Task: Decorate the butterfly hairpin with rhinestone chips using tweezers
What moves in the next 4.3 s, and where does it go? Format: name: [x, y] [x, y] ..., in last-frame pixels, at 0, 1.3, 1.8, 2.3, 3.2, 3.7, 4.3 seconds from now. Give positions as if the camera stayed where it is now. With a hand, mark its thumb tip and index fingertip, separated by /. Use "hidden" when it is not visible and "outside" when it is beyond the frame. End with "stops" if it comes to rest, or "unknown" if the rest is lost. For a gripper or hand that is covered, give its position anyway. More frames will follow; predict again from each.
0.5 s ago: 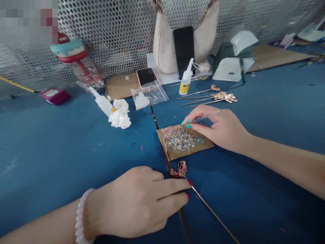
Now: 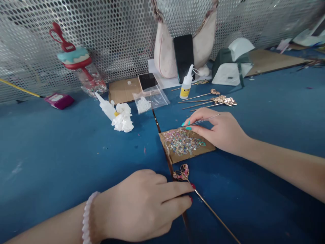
metal tweezers: [200, 121] [205, 112] [206, 115] [204, 117] [203, 117] [203, 120] [202, 121]
pink and gold butterfly hairpin: [198, 193] [201, 196] [201, 196] [201, 196] [201, 196] [203, 199] [203, 201]
right hand: [190, 125]/[188, 126] [194, 122]/[194, 120] [194, 124]/[195, 121] [192, 126]/[193, 124] [191, 127]/[192, 125] [191, 130]/[191, 128] [189, 130]/[190, 128]

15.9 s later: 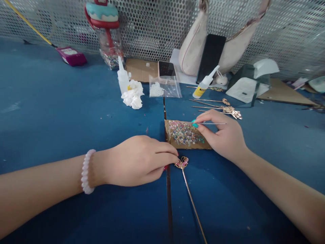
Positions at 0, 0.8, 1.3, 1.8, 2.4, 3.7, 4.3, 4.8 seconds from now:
metal tweezers: [205, 123] [206, 120] [205, 136] [204, 164] [206, 164] [206, 174] [199, 183] [188, 182]
left hand: [166, 164]/[179, 162] [165, 164]/[180, 163] [166, 147]/[170, 146] [171, 154]/[173, 151] [167, 157]/[161, 159] [161, 151]/[170, 161] [168, 171]/[171, 166] [168, 172]/[172, 165]
right hand: [199, 122]/[195, 125] [200, 121]/[197, 121] [200, 135]/[201, 136] [196, 159]/[196, 165] [201, 159]/[202, 166] [199, 166]/[193, 170] [205, 185]/[190, 181] [197, 186]/[186, 186]

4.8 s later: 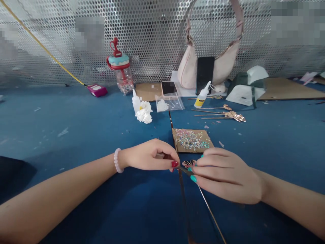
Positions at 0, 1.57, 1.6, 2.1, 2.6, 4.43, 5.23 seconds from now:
metal tweezers: [196, 176] [196, 181] [196, 181] [198, 183] [201, 183] [196, 179] [196, 180]

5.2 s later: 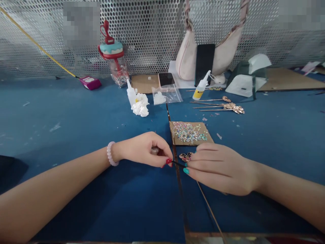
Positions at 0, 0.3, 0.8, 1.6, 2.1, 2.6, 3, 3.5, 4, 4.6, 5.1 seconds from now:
metal tweezers: [192, 172] [192, 171] [192, 172] [192, 170] [191, 170] [187, 170] [187, 170] [187, 170] [187, 171] [188, 171] [206, 152]
left hand: [173, 165]/[172, 164] [173, 165]/[171, 165] [174, 164]/[170, 166] [175, 164]/[170, 165] [175, 165]/[170, 164] [176, 165]/[173, 162] [177, 164]/[171, 163] [176, 164]/[172, 162] [176, 166]/[170, 164] [175, 157]/[177, 153] [177, 149]/[174, 151]
right hand: [199, 173]/[189, 174] [199, 173]/[189, 174] [201, 174]/[190, 175] [199, 173]/[189, 174] [199, 174]/[190, 176] [195, 174]/[189, 175] [195, 175]/[188, 176] [195, 175]/[188, 175] [195, 176]/[188, 177] [200, 176]/[191, 178] [199, 151]/[196, 154]

